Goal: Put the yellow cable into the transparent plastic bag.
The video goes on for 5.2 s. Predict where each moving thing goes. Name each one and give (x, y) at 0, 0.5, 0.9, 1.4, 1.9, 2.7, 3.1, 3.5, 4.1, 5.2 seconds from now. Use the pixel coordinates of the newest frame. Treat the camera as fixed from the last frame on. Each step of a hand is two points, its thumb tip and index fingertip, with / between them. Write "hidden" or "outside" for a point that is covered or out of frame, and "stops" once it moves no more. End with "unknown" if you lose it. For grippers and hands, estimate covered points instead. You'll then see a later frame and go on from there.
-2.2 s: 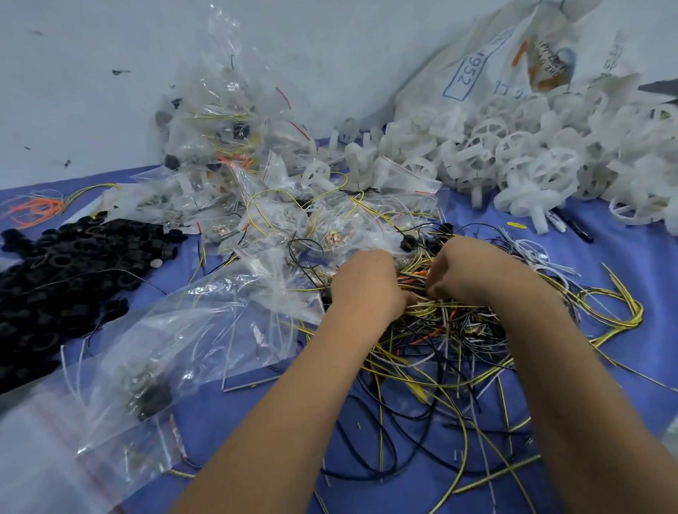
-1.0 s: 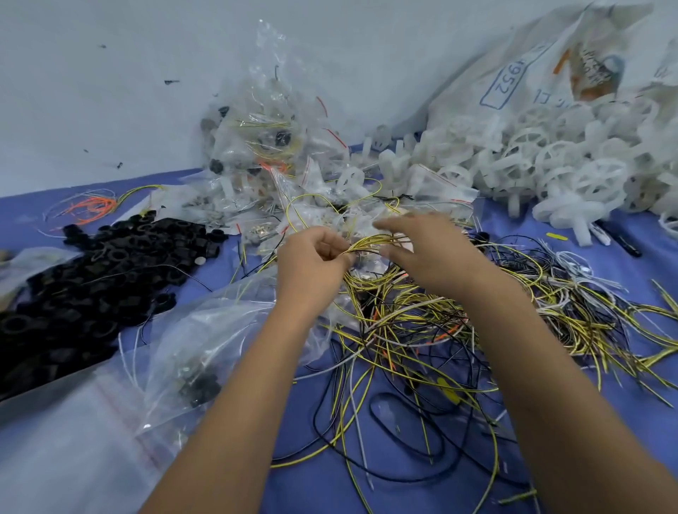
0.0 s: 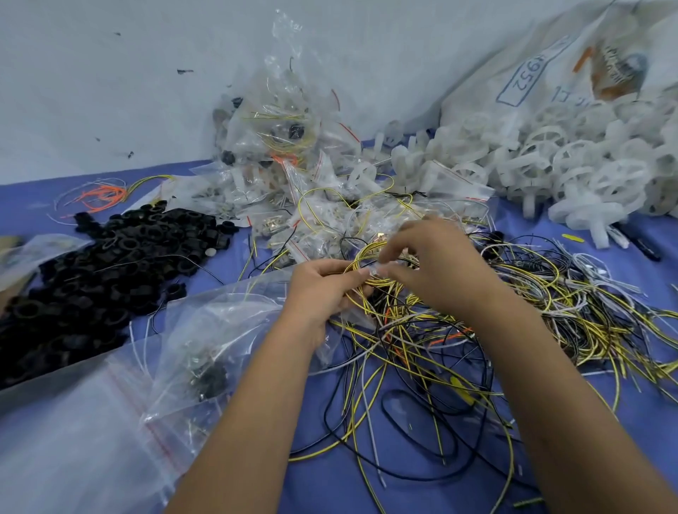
transparent zip bag with small hardware: (231, 339) (231, 339) (231, 339) (231, 339) (231, 339) (231, 339) (231, 339) (219, 333) (212, 334) (212, 333)
coiled yellow cable: (371, 260) (373, 271) (379, 247) (377, 260) (422, 222) (437, 210) (371, 200) (321, 255) (317, 316) (307, 301)
left hand: (369, 275)/(363, 270) (364, 271)/(360, 268) (355, 234)/(364, 243) (348, 234)/(389, 266) (348, 262)/(349, 267) (361, 265)/(356, 276) (307, 279)/(281, 263) (293, 276)/(285, 281) (301, 258)/(295, 267) (284, 255)/(281, 269)
right hand: (379, 265)/(379, 257) (393, 274)/(386, 278) (415, 223)/(409, 235) (408, 233)/(403, 253) (452, 196)/(440, 212) (453, 196)/(435, 205) (387, 179)/(385, 186) (342, 234)/(343, 244) (310, 277)/(312, 298) (314, 287)/(320, 285)

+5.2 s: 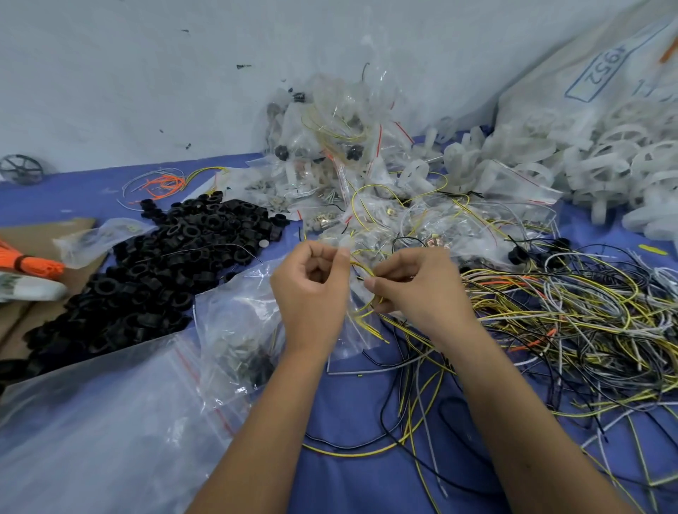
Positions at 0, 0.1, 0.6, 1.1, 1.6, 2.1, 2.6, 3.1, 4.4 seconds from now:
transparent zip bag with small hardware: (270, 321) (272, 321) (267, 321) (261, 322) (256, 326) (267, 321) (272, 319) stops
coiled yellow cable: (362, 297) (360, 302) (347, 311) (334, 311) (323, 300) (308, 309) (289, 320) (288, 313) (334, 340)
left hand: (343, 249)/(341, 262) (350, 248)/(348, 261) (331, 250)/(331, 265) (309, 249)/(314, 264) (292, 248)/(295, 266) (343, 246)/(346, 262) (363, 248)/(362, 261) (356, 239)/(354, 254) (311, 229)/(328, 245)
right hand: (370, 283)/(376, 281) (362, 287)/(359, 287) (399, 278)/(389, 259) (373, 254)/(369, 256) (464, 215)/(453, 222) (348, 253)/(334, 288) (383, 234)/(310, 271) (389, 228)/(309, 289) (333, 313)/(328, 308)

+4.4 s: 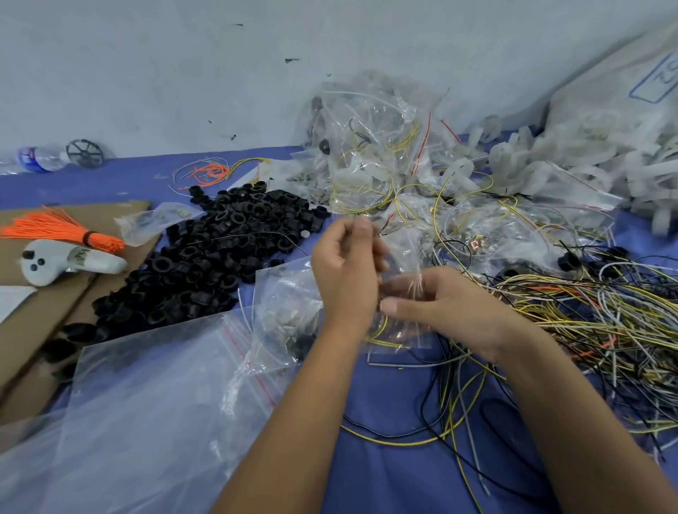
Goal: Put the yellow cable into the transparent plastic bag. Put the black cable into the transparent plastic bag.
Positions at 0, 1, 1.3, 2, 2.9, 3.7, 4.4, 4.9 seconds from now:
transparent zip bag with small hardware: (318, 302) (329, 310) (337, 316) (342, 313) stops
coiled yellow cable: (378, 331) (342, 319) (340, 315) (358, 319) stops
left hand: (361, 221)/(376, 237) (380, 255)/(395, 274) (406, 260)/(407, 283) (523, 288)/(530, 274) (545, 276)/(551, 263) (646, 378)/(650, 339) (597, 342)/(609, 308) (579, 344)/(625, 307)
right hand: (379, 304)/(372, 300) (415, 267)/(416, 266) (440, 266)/(440, 272) (601, 300)/(598, 288) (635, 253)/(632, 239) outside (627, 371)/(642, 362) (631, 356)/(647, 354)

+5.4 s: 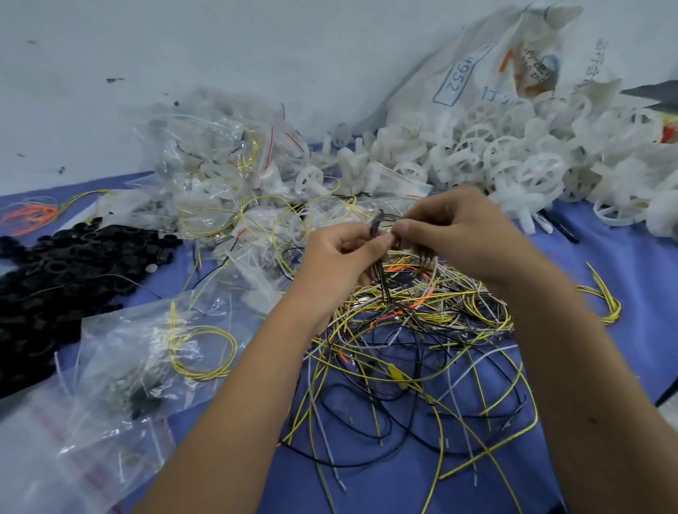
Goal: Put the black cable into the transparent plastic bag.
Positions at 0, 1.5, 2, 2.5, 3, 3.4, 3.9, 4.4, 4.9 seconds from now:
transparent zip bag with small hardware: (175, 350) (170, 346) (170, 349) (187, 339) (183, 339) (184, 339) (205, 334) stops
coiled yellow cable: (202, 351) (211, 352) (217, 354) (179, 349) (171, 345) (175, 346) (189, 361) (196, 361) (196, 360)
coiled black cable: (383, 238) (288, 272) (286, 277) (297, 267) hidden hidden hidden (204, 354) (205, 348)
left hand: (384, 238)/(390, 242) (237, 260)/(232, 265) (240, 266)/(239, 268) (278, 260)/(275, 266) (263, 251)/(262, 260) (254, 248)/(253, 253) (277, 258)/(276, 263) (277, 274)/(281, 277) (414, 255)/(414, 251)
right hand: (396, 225)/(398, 240) (295, 263)/(315, 288) (301, 267)/(329, 291) (284, 296)/(277, 306) (271, 300)/(266, 298) (260, 289)/(248, 312) (306, 235)/(235, 277) (266, 271)/(259, 287) (473, 236)/(471, 245)

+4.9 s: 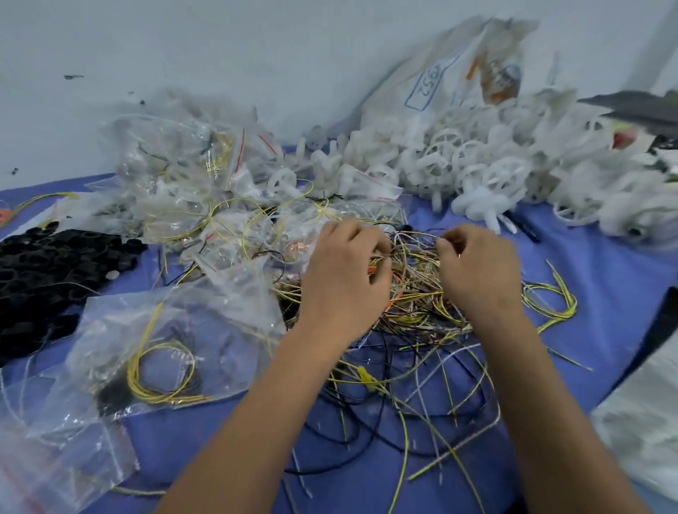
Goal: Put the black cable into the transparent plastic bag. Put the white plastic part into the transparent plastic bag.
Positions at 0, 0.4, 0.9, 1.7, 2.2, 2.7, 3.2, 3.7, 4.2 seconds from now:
transparent zip bag with small hardware: (175, 341) (175, 341) (175, 341) (175, 341) (148, 347) (145, 348) (156, 345) (158, 343) (161, 342)
coiled yellow cable: (161, 371) (161, 371) (161, 371) (161, 371) (134, 373) (124, 374) (118, 378) (101, 386) (93, 384)
thin white cable: (485, 253) (485, 253) (465, 243) (261, 216) (233, 275) (227, 280) (159, 360) (149, 367) (152, 365)
left hand: (383, 257)/(383, 252) (438, 251)/(437, 273) (444, 279)/(439, 257) (254, 291)/(231, 271) (207, 287)/(205, 286) (213, 270)/(210, 284) (237, 274)/(237, 285) (238, 272)/(236, 285) (226, 269)/(227, 286)
right hand: (441, 237)/(439, 246) (441, 282)/(433, 291) (465, 253)/(476, 255) (292, 219)/(289, 224) (266, 265)/(266, 275) (239, 268)/(238, 274) (234, 301)/(213, 306) (231, 256)/(197, 288) (244, 245)/(193, 297)

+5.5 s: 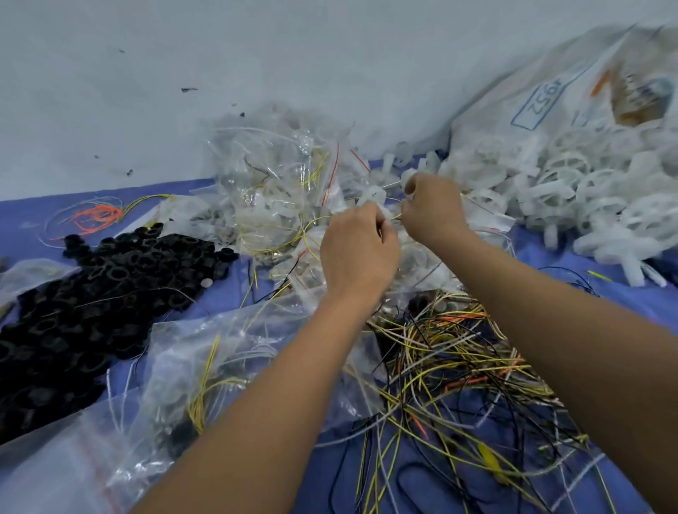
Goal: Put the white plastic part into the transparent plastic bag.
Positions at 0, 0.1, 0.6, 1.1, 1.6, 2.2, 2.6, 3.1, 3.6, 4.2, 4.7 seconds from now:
transparent zip bag with small hardware: (238, 371) (238, 371) (238, 371) (238, 371) (254, 367) (244, 373) (227, 371) (253, 372) (249, 371) (268, 361) (269, 374)
coiled yellow cable: (207, 397) (207, 397) (207, 397) (207, 397) (200, 445) (190, 450) (176, 451) (174, 487) (162, 473) (195, 462) (193, 449)
white plastic spoked wheel part: (372, 197) (372, 197) (381, 204) (384, 193) (366, 268) (327, 295) (316, 328) (268, 355) (256, 350) (282, 336) (268, 370)
left hand: (382, 219)/(381, 231) (380, 210)/(377, 218) (382, 210)/(376, 211) (386, 194)/(389, 187) (357, 325)/(325, 313) (300, 318)/(300, 329) (275, 309)/(284, 314) (353, 303)/(360, 304) (351, 294)/(357, 300) (281, 253)/(293, 267) (280, 314)/(284, 318)
right hand: (412, 200)/(411, 194) (414, 206)/(409, 187) (393, 227)/(391, 189) (368, 200)/(369, 167) (375, 270)/(377, 277) (347, 295)/(343, 314) (328, 334)/(325, 322) (330, 340)/(325, 358) (324, 346)/(306, 332) (312, 317)/(300, 308) (290, 358)/(290, 346)

